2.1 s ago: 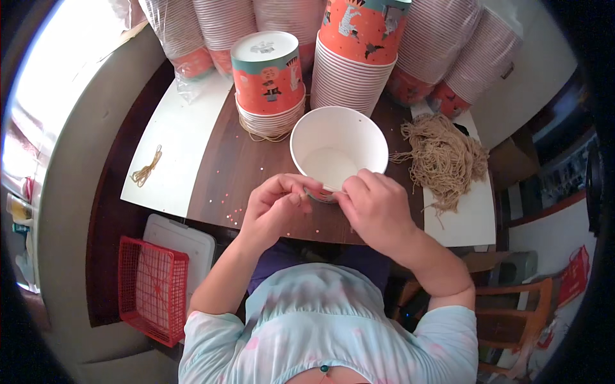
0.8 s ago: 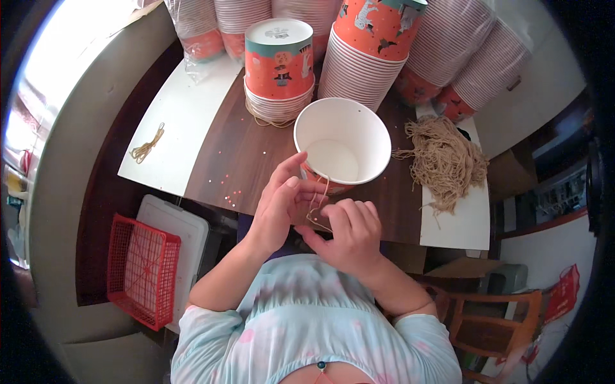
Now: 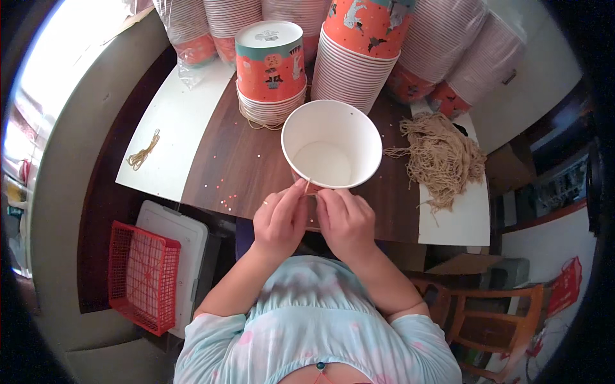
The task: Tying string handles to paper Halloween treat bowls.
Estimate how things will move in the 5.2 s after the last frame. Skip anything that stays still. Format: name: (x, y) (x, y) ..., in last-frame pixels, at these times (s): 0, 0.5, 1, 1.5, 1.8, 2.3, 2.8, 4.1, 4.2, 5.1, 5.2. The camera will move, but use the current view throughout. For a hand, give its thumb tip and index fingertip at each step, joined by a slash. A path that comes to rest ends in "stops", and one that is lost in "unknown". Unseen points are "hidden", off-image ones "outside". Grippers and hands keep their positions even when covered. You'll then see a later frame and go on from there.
orange Halloween paper bowl: (331, 146) (282, 140) (274, 142) (274, 142) (275, 142) (274, 144) (273, 145) (322, 157) (329, 162) (322, 164) (322, 164)
piece of jute string: (308, 190) (288, 192) (296, 193) (300, 191) (300, 192) (298, 191) (296, 191) (283, 191) (289, 187) (319, 166) (312, 172)
left hand: (300, 194)/(299, 179) (285, 191)/(271, 183) (289, 197)/(287, 194) (292, 200)/(294, 191) (293, 202)/(294, 190) (281, 199)/(282, 191) (282, 201)/(285, 195) (201, 193)/(202, 202) (201, 175)/(204, 187) (289, 177)/(298, 173) (287, 180)/(295, 170)
right hand: (321, 200)/(325, 195) (298, 193)/(288, 187) (306, 191)/(293, 184) (304, 197)/(298, 189) (307, 189)/(298, 181) (310, 177)/(301, 181) (306, 200)/(303, 193) (366, 190)/(369, 185) (374, 203)/(371, 183) (341, 157)/(342, 161) (344, 164)/(344, 160)

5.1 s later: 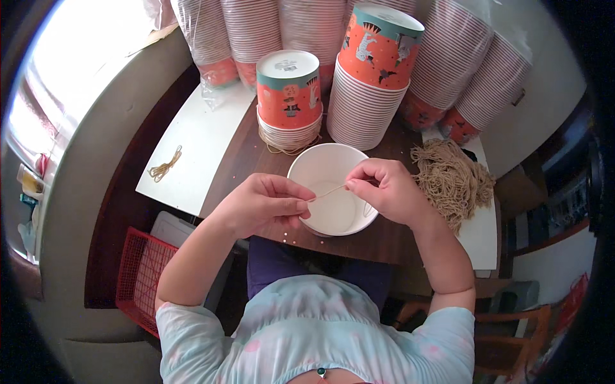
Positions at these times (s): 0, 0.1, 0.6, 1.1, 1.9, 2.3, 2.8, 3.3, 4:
orange Halloween paper bowl: (333, 190) (333, 190) (333, 190) (338, 188) (343, 193) (342, 190) (352, 192) stops
piece of jute string: (330, 192) (324, 197) (315, 214) (316, 210) (344, 229) (370, 212) (333, 182) (322, 200) (335, 212)
left hand: (302, 201)/(311, 197) (300, 203)/(308, 194) (287, 204)/(290, 194) (292, 220)/(296, 205) (325, 241)/(332, 229) (367, 226)/(366, 209) (286, 163)/(284, 181) (330, 175)/(340, 196) (327, 206)/(327, 213)
right hand: (350, 185)/(351, 188) (353, 191)/(353, 187) (342, 195)/(340, 184) (375, 211)/(373, 204) (365, 202)/(369, 198) (369, 207)/(360, 199) (391, 199)/(385, 186) (334, 197)/(332, 186) (340, 210)/(336, 164)

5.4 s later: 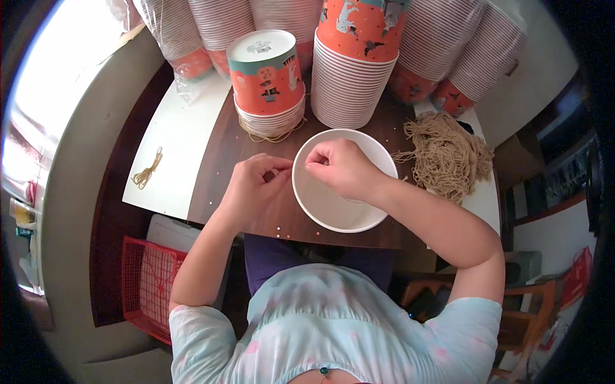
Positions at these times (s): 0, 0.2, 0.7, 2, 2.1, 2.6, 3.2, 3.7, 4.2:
orange Halloween paper bowl: (344, 182) (343, 182) (344, 182) (358, 184) (363, 187) (361, 185) (337, 183) (299, 181) (300, 179)
piece of jute string: (304, 166) (301, 168) (300, 171) (324, 210) (325, 202) (318, 209) (322, 235) (299, 232) (311, 230)
left hand: (287, 174)/(289, 163) (286, 175)/(290, 163) (289, 176)/(291, 163) (320, 206)/(330, 207) (325, 216)/(332, 215) (319, 224)/(324, 221) (317, 244)/(312, 241) (301, 241)/(298, 237) (308, 241)/(308, 233)
right hand: (309, 167)/(313, 170) (305, 167)/(309, 171) (305, 169)/(307, 172) (337, 221)/(339, 210) (332, 209)/(332, 199) (335, 226)/(337, 217) (336, 249)/(337, 242) (322, 232)/(307, 232) (323, 230)/(310, 228)

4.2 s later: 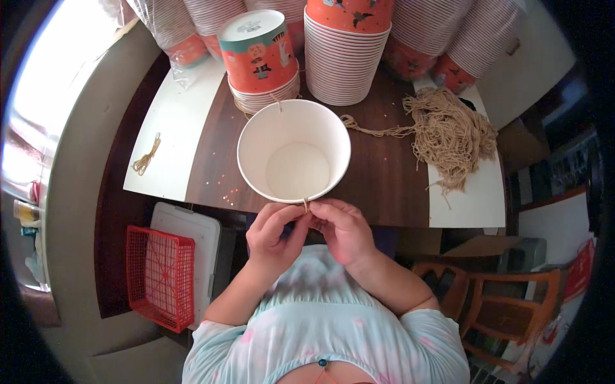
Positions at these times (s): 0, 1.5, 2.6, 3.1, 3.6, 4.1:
orange Halloween paper bowl: (293, 152) (330, 145) (251, 106) (259, 41) (261, 45) (259, 48)
orange Halloween paper bowl: (350, 13) (350, 13) (350, 13) (350, 13) outside hidden
piece of jute string: (306, 204) (309, 193) (327, 150) hidden hidden hidden
left hand: (303, 216)/(302, 207) (305, 203)/(304, 203) (182, 128)/(203, 106) (258, 53)/(215, 32) (295, 70)/(252, 30) (347, 38)/(302, 3)
right hand: (318, 204)/(306, 203) (312, 209)/(316, 201) (321, 113)/(291, 53) (268, 43)/(285, 14) outside unknown

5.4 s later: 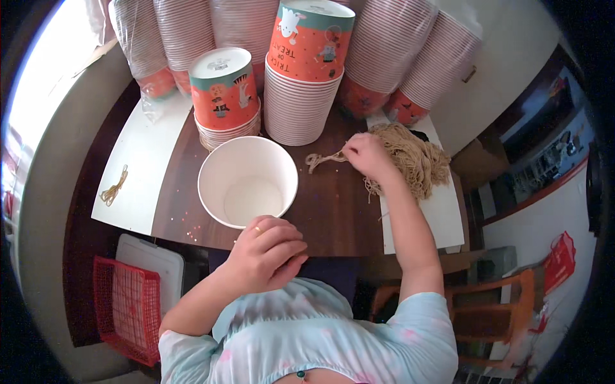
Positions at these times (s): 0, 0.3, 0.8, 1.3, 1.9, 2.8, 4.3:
piece of jute string: (332, 157) (350, 163) (377, 136) (398, 137) (317, 211) (299, 248) (294, 256)
left hand: (299, 255)/(301, 246) (338, 162)/(332, 147) (362, 157)/(356, 154) (375, 173)/(383, 162) (286, 231)/(284, 239) (284, 236)/(279, 237) (228, 237)/(221, 235)
right hand: (345, 151)/(346, 152) (358, 141)/(359, 145) (396, 118)/(392, 122) (434, 118)/(423, 127) (367, 175)/(369, 163) (296, 227)/(295, 221) (295, 216)/(297, 204)

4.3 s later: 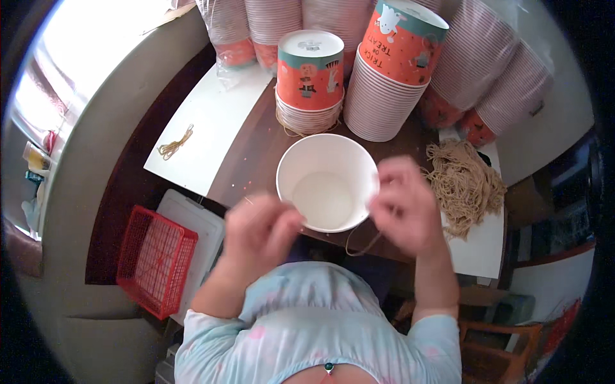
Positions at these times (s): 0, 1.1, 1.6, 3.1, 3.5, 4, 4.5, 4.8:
orange Halloween paper bowl: (327, 182) (335, 205) (339, 213) (364, 219) (366, 215) (372, 164) (337, 149) (336, 149)
piece of jute string: (360, 250) (395, 193) (394, 188) (326, 197) (321, 197) (330, 186) (344, 191) (339, 201)
left hand: (301, 217)/(294, 213) (318, 155)/(327, 148) (320, 167)/(322, 165) (309, 200)/(318, 193) (312, 203)/(314, 192) (319, 196)/(320, 201) (321, 203)/(323, 203) (317, 213)/(321, 215)
right hand: (370, 211)/(375, 200) (384, 197)/(387, 196) (381, 192)/(384, 191) (335, 199)/(336, 198) (329, 198)/(330, 199) (376, 211)/(387, 200) (351, 199)/(361, 198) (343, 205)/(350, 202)

